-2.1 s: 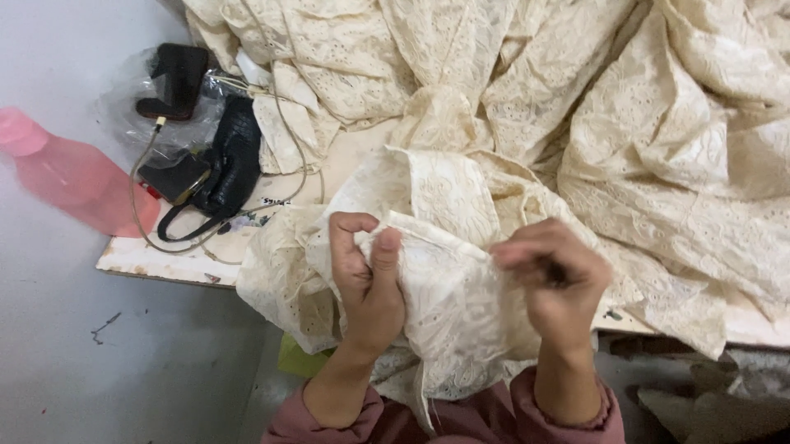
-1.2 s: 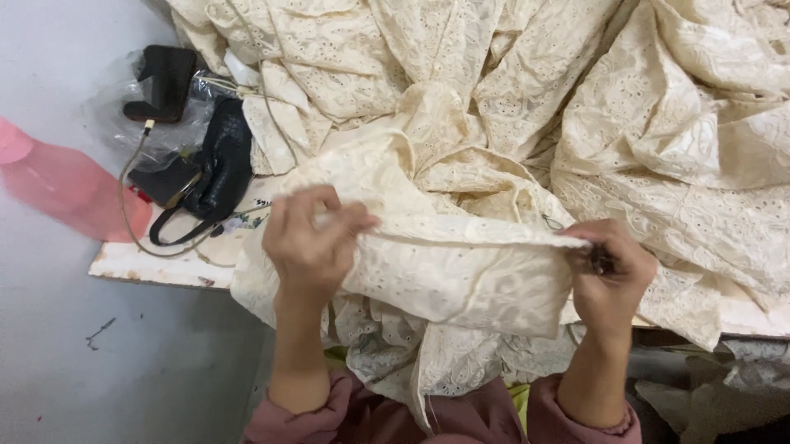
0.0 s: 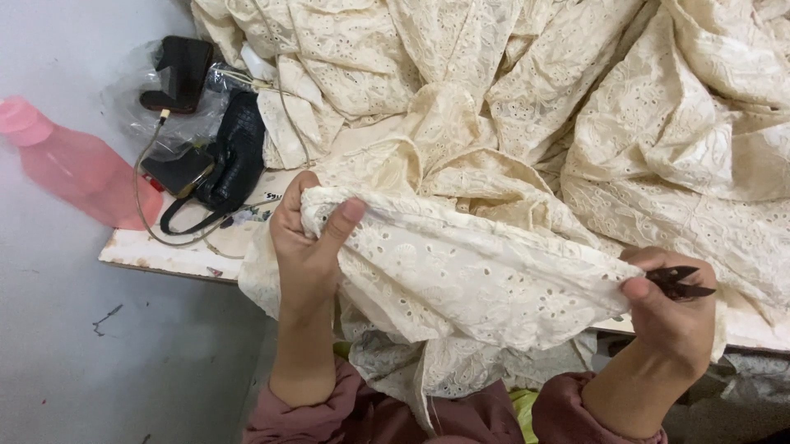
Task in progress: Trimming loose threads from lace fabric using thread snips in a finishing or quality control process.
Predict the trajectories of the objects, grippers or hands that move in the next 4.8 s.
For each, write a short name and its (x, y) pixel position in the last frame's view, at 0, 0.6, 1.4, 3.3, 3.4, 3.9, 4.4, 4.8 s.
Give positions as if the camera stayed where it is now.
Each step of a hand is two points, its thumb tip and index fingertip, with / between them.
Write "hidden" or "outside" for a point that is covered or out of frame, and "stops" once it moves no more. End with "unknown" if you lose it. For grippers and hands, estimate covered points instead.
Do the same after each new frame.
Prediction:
cream lace garment: (432, 265) (436, 261) (403, 258) (433, 274) (440, 277) (440, 290) (450, 296) (450, 278)
dark thread snips: (673, 284) (659, 289) (583, 264) (785, 341) (712, 333) (624, 242) (609, 254) (616, 250)
left hand: (357, 202)/(324, 208) (399, 228)/(416, 221) (476, 245)/(488, 247) (449, 240)/(459, 201) (463, 244)/(470, 204) (476, 264)/(463, 272) (488, 268)/(475, 285) (464, 237)/(451, 265)
right hand: (626, 289)/(635, 269) (677, 249)/(663, 252) (533, 269)/(538, 250) (782, 329)/(784, 306) (676, 293)/(694, 265) (595, 222)/(574, 225) (589, 229)/(566, 238) (590, 223)/(575, 230)

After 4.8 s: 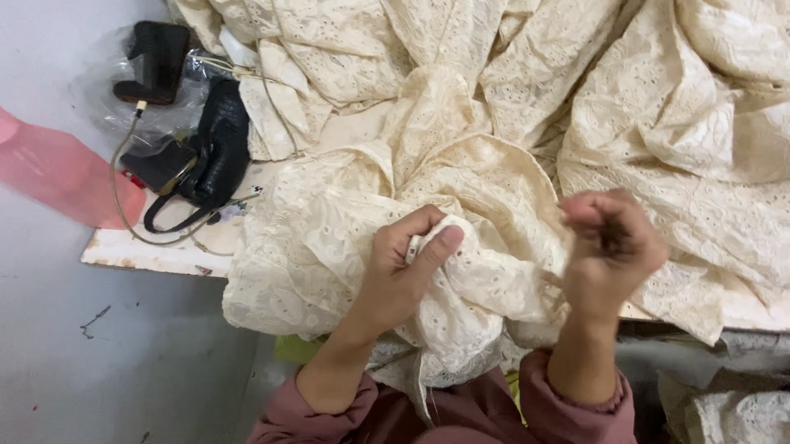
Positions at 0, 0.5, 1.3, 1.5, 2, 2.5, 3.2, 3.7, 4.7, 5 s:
cream lace garment: (442, 274) (441, 268) (431, 264) (430, 267) (440, 257) (430, 261) (416, 252) (412, 253) (426, 231) (424, 235)
dark thread snips: (614, 237) (693, 234) (627, 266) (628, 264) (565, 246) (620, 249) (686, 201) (547, 266) (584, 260) (634, 241)
left hand: (455, 231)/(444, 259) (444, 230)/(440, 252) (433, 209)/(430, 209) (429, 228)/(422, 247) (425, 200)/(435, 232) (425, 228)/(418, 247) (372, 184)/(345, 172) (347, 192)/(339, 194) (488, 251)/(488, 258) (485, 251)/(478, 289)
right hand: (587, 210)/(572, 218) (657, 198)/(646, 200) (579, 255)/(582, 248) (588, 257)/(578, 261) (548, 245)/(540, 224) (562, 258)/(575, 206) (648, 160)/(658, 164) (525, 247)/(504, 232) (525, 272)/(528, 214) (584, 224)/(575, 234)

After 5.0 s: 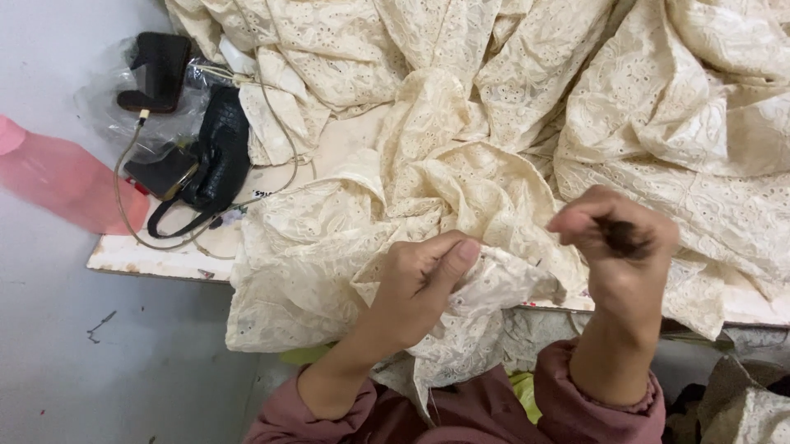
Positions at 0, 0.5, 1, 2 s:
cream lace garment: (413, 234) (408, 236) (443, 258) (434, 268)
dark thread snips: (621, 237) (533, 309) (684, 284) (754, 170)
left hand: (472, 249)/(468, 287) (472, 244)/(459, 288) (435, 216)/(454, 230) (455, 210)/(454, 204)
right hand: (573, 221)/(563, 232) (482, 270)/(490, 254) (620, 275)/(629, 291) (738, 145)/(734, 127)

